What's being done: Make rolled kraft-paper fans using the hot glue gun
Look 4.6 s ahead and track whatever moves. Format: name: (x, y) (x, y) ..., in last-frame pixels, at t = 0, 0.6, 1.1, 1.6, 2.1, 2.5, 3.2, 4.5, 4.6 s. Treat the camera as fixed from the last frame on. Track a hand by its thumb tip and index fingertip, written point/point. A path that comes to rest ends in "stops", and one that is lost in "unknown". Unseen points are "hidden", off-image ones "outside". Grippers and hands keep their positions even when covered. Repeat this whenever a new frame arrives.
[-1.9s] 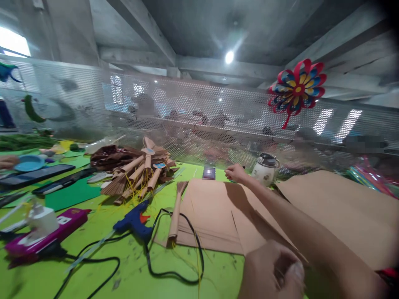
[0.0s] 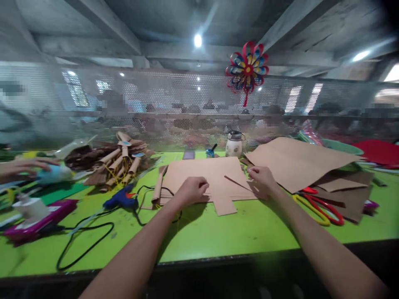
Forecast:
folded kraft-paper fan: (159, 184) (160, 182) (157, 176) (166, 159) (182, 150) (201, 141) (197, 152) (189, 158) (189, 158)
left hand: (207, 183)/(206, 187) (161, 182)/(157, 180) (157, 180)/(153, 180) (165, 168)/(163, 163) (183, 165)/(180, 156) (206, 159)/(202, 150) (204, 154)/(199, 153) (193, 156)/(195, 153) (192, 156)/(194, 153)
right hand: (249, 171)/(249, 176) (246, 172)/(245, 177) (245, 172)/(244, 177) (244, 172)/(243, 178) (228, 168)/(223, 163) (208, 163)/(205, 143) (196, 183)/(198, 185) (203, 182)/(201, 189) (203, 181)/(202, 190)

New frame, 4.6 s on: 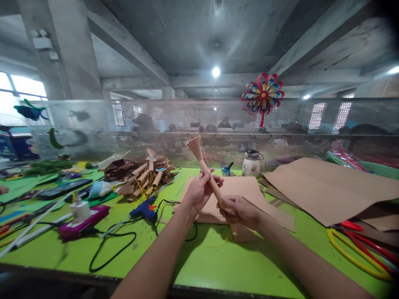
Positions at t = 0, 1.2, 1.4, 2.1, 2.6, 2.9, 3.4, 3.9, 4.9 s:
folded kraft-paper fan: (208, 175) (199, 170) (208, 170) (209, 174) (204, 172) (203, 174) (216, 188) (227, 209) (225, 217)
left hand: (211, 173)/(212, 170) (202, 168)/(203, 168) (215, 171)/(214, 171) (214, 170)/(215, 170) (207, 168)/(207, 168) (206, 170)/(206, 171) (197, 173)/(194, 174) (237, 218)/(235, 215) (230, 219)/(227, 222)
right hand: (221, 199)/(219, 209) (233, 187)/(232, 193) (225, 192)/(221, 188) (218, 214)/(212, 206) (218, 195)/(212, 201) (218, 193)/(217, 202) (242, 200)/(242, 211) (266, 215)/(269, 229) (261, 234)/(263, 236)

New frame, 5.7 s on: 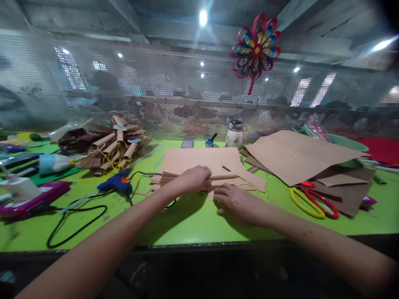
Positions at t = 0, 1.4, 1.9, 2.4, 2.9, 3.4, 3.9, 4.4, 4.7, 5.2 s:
folded kraft-paper fan: (196, 179) (195, 188) (194, 193) (194, 200) (193, 203) (194, 203) (191, 202) (190, 207) stops
rectangular kraft-paper strip: (218, 184) (218, 184) (212, 197) (212, 196) (210, 195) (208, 194) stops
left hand: (210, 183)/(206, 183) (208, 190)/(206, 192) (207, 196)/(204, 198) (208, 199)/(208, 197) (203, 202)/(207, 197) (203, 204)/(205, 202) (199, 201)/(199, 201) (204, 203)/(205, 204) (205, 204)/(204, 207) (206, 203)/(207, 202)
right hand: (218, 211)/(217, 204) (226, 207)/(223, 213) (226, 210)/(219, 215) (219, 214)/(218, 216) (215, 202)/(211, 204) (215, 198)/(211, 200) (213, 194)/(212, 197) (214, 189)/(212, 188) (216, 199)/(212, 200) (214, 200)/(211, 202)

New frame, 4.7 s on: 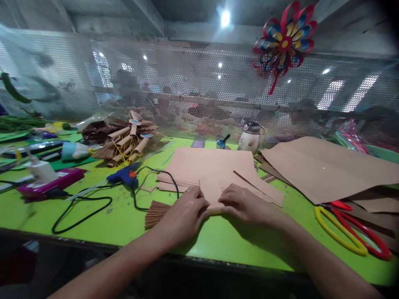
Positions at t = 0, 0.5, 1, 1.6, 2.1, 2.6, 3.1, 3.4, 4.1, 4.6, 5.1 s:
folded kraft-paper fan: (192, 212) (192, 211) (194, 211) (193, 211) (193, 212) (194, 211) (195, 208) (195, 207) (196, 203) (197, 202) (197, 198)
left hand: (211, 211)/(209, 213) (211, 210)/(213, 208) (213, 209)/(213, 208) (212, 209)/(211, 210) (213, 210)/(208, 211) (210, 210)/(212, 209) (213, 206)/(214, 206) (212, 206)/(214, 206) (211, 199)/(208, 199) (210, 204)/(208, 205) (209, 199)/(205, 203)
right hand: (223, 207)/(219, 208) (220, 208)/(217, 209) (223, 207)/(219, 204) (223, 207)/(221, 210) (221, 209)/(218, 209) (221, 209)/(222, 208) (222, 206)/(218, 207) (222, 204)/(219, 206) (223, 205)/(222, 210) (228, 204)/(227, 205) (224, 202)/(225, 205)

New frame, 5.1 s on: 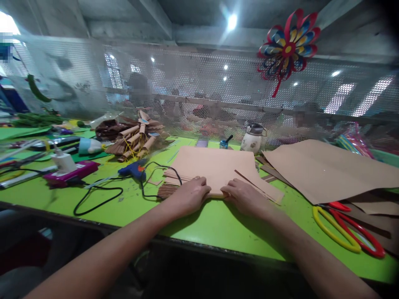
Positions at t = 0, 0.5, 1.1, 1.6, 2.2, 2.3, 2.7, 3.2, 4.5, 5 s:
folded kraft-paper fan: (199, 193) (200, 190) (200, 177) (207, 174) (215, 156) (214, 155) (210, 161) (208, 159) (223, 167) (224, 170)
rectangular kraft-paper strip: (216, 190) (217, 188) (221, 183) (222, 180) (228, 166) (228, 165) (225, 165) (227, 162) (235, 175) (235, 180)
left hand: (211, 194)/(206, 197) (211, 193)/(208, 194) (210, 182)/(210, 183) (200, 175)/(200, 169) (221, 187)/(224, 190) (235, 176)/(237, 185) (233, 168)/(233, 176) (228, 164)/(224, 170) (239, 171)/(237, 172) (237, 173)/(235, 175)
right hand: (225, 197)/(225, 200) (224, 194)/(222, 197) (228, 192)/(223, 186) (234, 186)/(230, 185) (237, 177)/(233, 173) (236, 178)/(232, 173) (228, 182)/(226, 171) (223, 184)/(223, 167) (238, 171)/(242, 184) (248, 168)/(243, 167)

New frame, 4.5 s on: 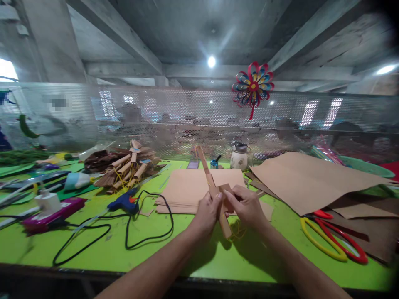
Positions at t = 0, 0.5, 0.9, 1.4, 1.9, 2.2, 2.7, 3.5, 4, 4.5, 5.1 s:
folded kraft-paper fan: (213, 190) (214, 192) (219, 193) (219, 192) (220, 194) (220, 194) (220, 194) (214, 188) (215, 187) (205, 184) (203, 184)
rectangular kraft-paper strip: (224, 197) (225, 202) (226, 202) (225, 204) (227, 207) (226, 205) (229, 208) (227, 202) (225, 203) (213, 198) (214, 197)
left hand: (226, 193)/(226, 193) (226, 194)/(225, 196) (230, 196)/(229, 194) (229, 197)/(226, 198) (229, 198)/(226, 199) (229, 197)/(225, 201) (231, 199)/(227, 200) (223, 193)/(218, 199) (224, 193)/(219, 197) (214, 186)/(213, 191) (214, 185)/(211, 190)
right hand: (226, 193)/(231, 205) (234, 189)/(230, 188) (226, 197)/(220, 189) (224, 201)/(219, 194) (228, 196)/(220, 191) (226, 198)/(219, 195) (226, 194)/(221, 198) (227, 196)/(241, 209) (225, 198)/(238, 210) (222, 200)/(219, 204) (214, 207)/(212, 196)

